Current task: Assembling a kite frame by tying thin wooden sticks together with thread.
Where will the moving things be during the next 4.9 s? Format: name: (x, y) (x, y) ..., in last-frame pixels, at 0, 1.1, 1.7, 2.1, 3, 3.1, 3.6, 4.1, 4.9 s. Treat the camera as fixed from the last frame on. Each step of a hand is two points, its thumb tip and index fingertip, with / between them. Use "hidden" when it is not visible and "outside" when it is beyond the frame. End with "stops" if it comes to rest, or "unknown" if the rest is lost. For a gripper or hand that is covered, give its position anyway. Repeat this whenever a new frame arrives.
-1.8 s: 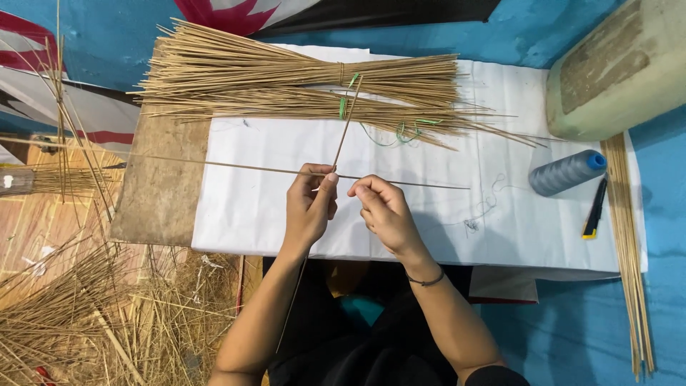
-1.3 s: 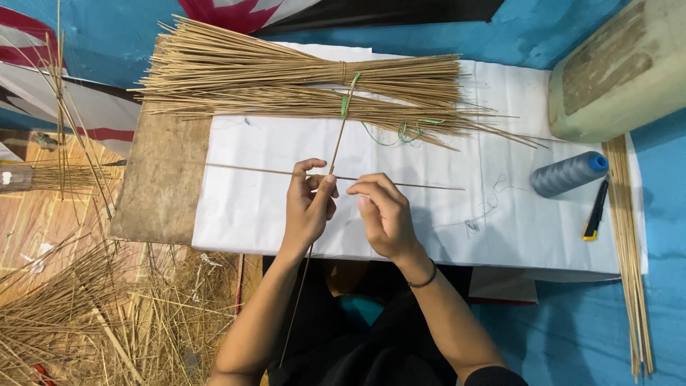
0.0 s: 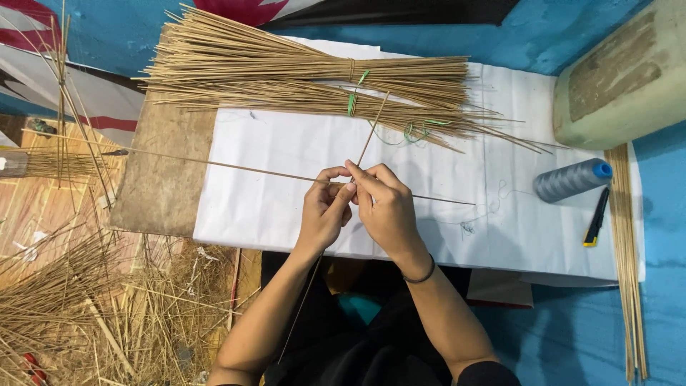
cross-shaped wooden kite frame: (352, 186) (329, 159) (268, 139) (267, 145) (280, 152) (284, 151) (307, 158) (337, 168) (331, 171)
black and yellow utility knife: (597, 218) (597, 218) (597, 218) (597, 218) (597, 218) (609, 214) (663, 214) (418, 195) (365, 178)
length of thin blue thread: (350, 172) (412, 180) (504, 163) (476, 169) (513, 209) stops
left hand: (352, 185)/(350, 176) (329, 158)/(325, 152) (271, 137)/(276, 132) (268, 140)/(272, 140) (289, 149)/(285, 151) (293, 147)/(290, 155) (321, 153)/(318, 153) (355, 168)/(349, 168) (344, 172)/(340, 171)
right hand: (361, 179)/(346, 164) (390, 187)/(385, 187) (496, 188)/(494, 187) (515, 197)/(513, 193) (619, 219)/(623, 215) (608, 210)/(613, 216) (660, 231)/(660, 228) (415, 202)/(407, 188) (375, 185)/(371, 176)

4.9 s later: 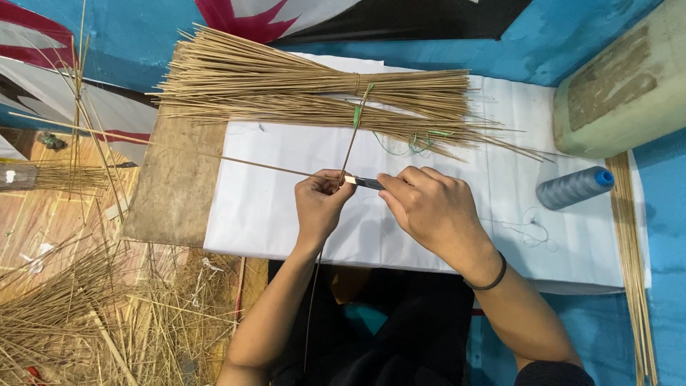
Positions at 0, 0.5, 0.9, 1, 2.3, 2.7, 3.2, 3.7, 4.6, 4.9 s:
cross-shaped wooden kite frame: (341, 180) (341, 182) (338, 176) (331, 173) (359, 168) (353, 163) (352, 175) (354, 172) stops
black and yellow utility knife: (377, 186) (385, 172) (475, 142) (506, 137) (477, 181) stops
left hand: (353, 181)/(350, 180) (357, 182)/(352, 181) (353, 182)/(348, 178) (334, 181)/(340, 177) (349, 170)/(353, 161) (343, 162)/(350, 158) (341, 174)/(350, 174) (343, 171)/(351, 176) (348, 167)/(355, 172) (347, 168)/(356, 170)
right hand: (385, 193)/(382, 184) (393, 181)/(391, 175) (469, 143)/(472, 137) (499, 139)/(506, 131) (376, 173)/(373, 169) (369, 164)/(366, 164) (367, 172)/(363, 176) (371, 171)/(362, 172) stops

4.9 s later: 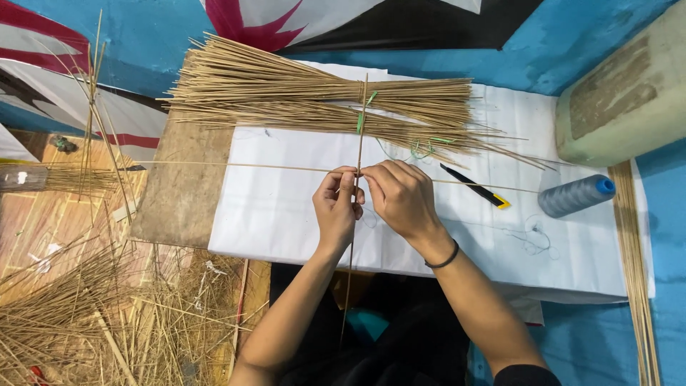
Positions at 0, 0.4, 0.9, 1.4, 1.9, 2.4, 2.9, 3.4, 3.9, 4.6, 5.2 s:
cross-shaped wooden kite frame: (357, 174) (357, 172) (366, 165) (360, 164) (360, 165) (380, 160) (382, 158) (340, 164) (340, 165) (331, 162) (347, 166)
left hand: (348, 173)/(357, 175) (354, 177)/(355, 173) (351, 185)/(346, 188) (351, 164)/(355, 162) (353, 166)/(357, 162) (302, 151)/(296, 145) (224, 157)/(214, 144) (332, 169)/(336, 164) (331, 167)/(337, 165) (323, 164)/(326, 162) (340, 168)/(343, 166)
right hand: (367, 173)/(363, 174) (364, 171)/(363, 172) (370, 165)/(370, 165) (363, 166)/(363, 165) (363, 167)/(363, 166) (386, 160)/(388, 160) (386, 159)/(388, 160) (344, 165)/(345, 164) (344, 167)/(343, 165) (457, 165)/(457, 164) (352, 167)/(351, 165)

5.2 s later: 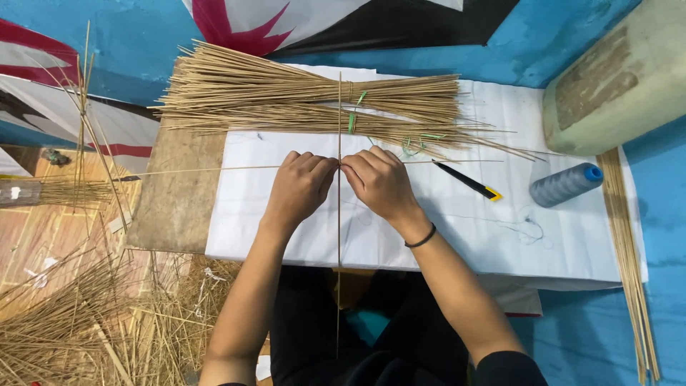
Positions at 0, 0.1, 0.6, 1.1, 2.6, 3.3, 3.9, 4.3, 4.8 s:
cross-shaped wooden kite frame: (339, 164) (337, 165) (331, 165) (321, 162) (351, 140) (366, 165) (362, 166) (362, 164) (346, 167)
left hand: (332, 167)/(334, 165) (330, 168)/(333, 166) (323, 167)/(327, 165) (313, 165)/(315, 164) (345, 161)/(342, 143) (364, 183)/(362, 168) (362, 180)/(360, 170) (360, 178)/(360, 165) (339, 170)/(341, 166)
right hand: (343, 165)/(342, 163) (341, 165)/(339, 164) (343, 164)/(342, 164) (440, 156)/(446, 156) (455, 169)/(448, 168) (374, 163)/(373, 163) (370, 165)/(369, 167) (371, 166)/(368, 164) (361, 211)/(353, 202)

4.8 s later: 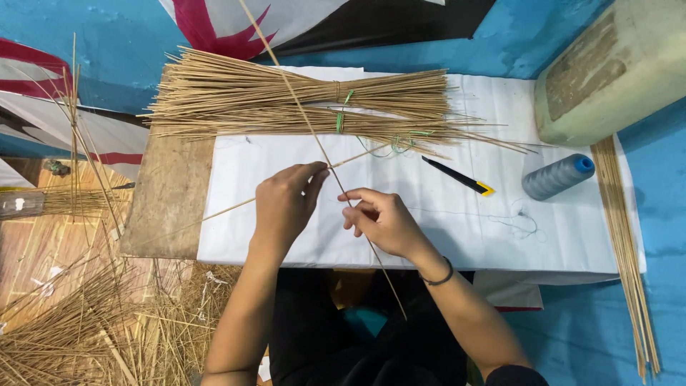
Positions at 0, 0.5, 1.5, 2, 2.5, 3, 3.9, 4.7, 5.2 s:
cross-shaped wooden kite frame: (330, 168) (346, 177) (330, 176) (315, 180) (313, 187) (324, 193) (317, 197) (314, 194) (334, 187)
left hand: (323, 172)/(325, 167) (339, 180)/(340, 177) (326, 178)/(330, 177) (307, 183)/(305, 186) (310, 188)/(307, 191) (329, 198)/(319, 196) (335, 197)/(331, 162) (365, 211)/(368, 194) (313, 194)/(318, 189)
right hand: (346, 212)/(339, 203) (354, 192)/(345, 179) (352, 194)/(339, 186) (337, 199)/(337, 201) (409, 165)/(407, 165) (394, 185)/(391, 186) (384, 183)/(382, 184) (375, 186)/(373, 188) (396, 167)/(393, 169)

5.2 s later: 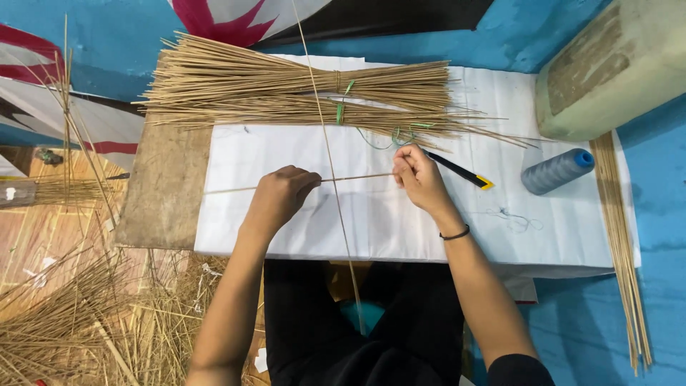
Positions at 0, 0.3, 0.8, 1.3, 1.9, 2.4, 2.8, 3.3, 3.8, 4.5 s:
cross-shaped wooden kite frame: (333, 179) (336, 176) (340, 176) (343, 171) (338, 170) (338, 170) (337, 169) (329, 164) (306, 144) (354, 139)
left hand: (313, 186)/(318, 181) (316, 178)/(319, 177) (322, 179)/(325, 179) (325, 175)/(326, 173) (329, 175)/(333, 170) (328, 174)/(333, 171) (325, 172)/(332, 170) (319, 167)/(326, 165) (306, 150)/(313, 138) (356, 125)/(361, 117)
right hand: (396, 160)/(394, 162) (415, 149)/(413, 149) (423, 167)/(409, 151) (351, 187)/(340, 176) (344, 186)/(337, 167) (343, 189)/(338, 169) (342, 188)/(338, 170) (422, 166)/(412, 154) (446, 157)/(452, 148) (352, 184)/(347, 178)

